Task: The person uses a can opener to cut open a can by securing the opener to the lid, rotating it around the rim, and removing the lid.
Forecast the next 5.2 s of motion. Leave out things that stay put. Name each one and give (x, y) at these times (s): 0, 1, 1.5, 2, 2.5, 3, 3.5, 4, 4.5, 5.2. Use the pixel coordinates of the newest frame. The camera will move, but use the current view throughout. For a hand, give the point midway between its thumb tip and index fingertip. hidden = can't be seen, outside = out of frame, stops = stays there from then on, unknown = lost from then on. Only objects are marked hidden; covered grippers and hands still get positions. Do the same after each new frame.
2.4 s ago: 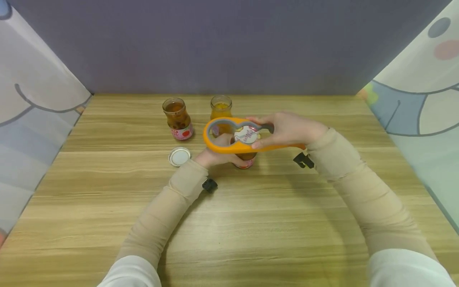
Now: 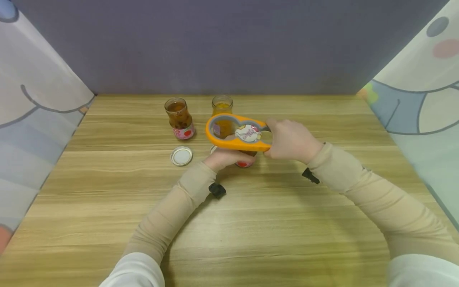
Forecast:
orange and gray jar opener: (245, 134) (245, 133) (245, 133) (245, 133) (244, 132) (244, 132) (246, 131) (247, 130) (250, 128) (279, 107)
jar lid with cartoon print: (247, 132) (248, 132) (248, 132) (248, 131) (247, 132) (247, 131) (249, 131) (250, 131) (255, 129) (284, 110)
right hand: (270, 142) (268, 137) (267, 132) (268, 132) (267, 137) (268, 139) (266, 136) (265, 138) (266, 138) (296, 126)

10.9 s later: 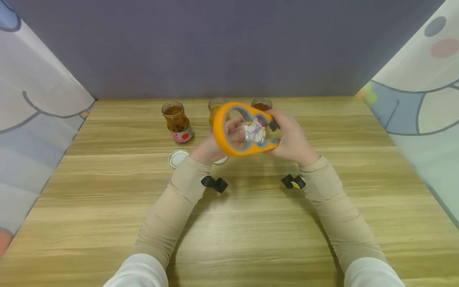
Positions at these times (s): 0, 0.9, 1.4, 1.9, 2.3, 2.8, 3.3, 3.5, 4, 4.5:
orange and gray jar opener: (248, 130) (250, 133) (250, 132) (253, 133) (267, 118) (285, 99) (293, 99) stops
jar lid with cartoon print: (255, 130) (256, 132) (257, 132) (255, 130) (256, 126) (260, 146) (264, 154) stops
left hand: (248, 124) (251, 130) (242, 134) (245, 135) (256, 128) (266, 146) (268, 154) stops
right hand: (261, 131) (263, 132) (263, 132) (267, 127) (279, 122) (298, 112) (302, 113) stops

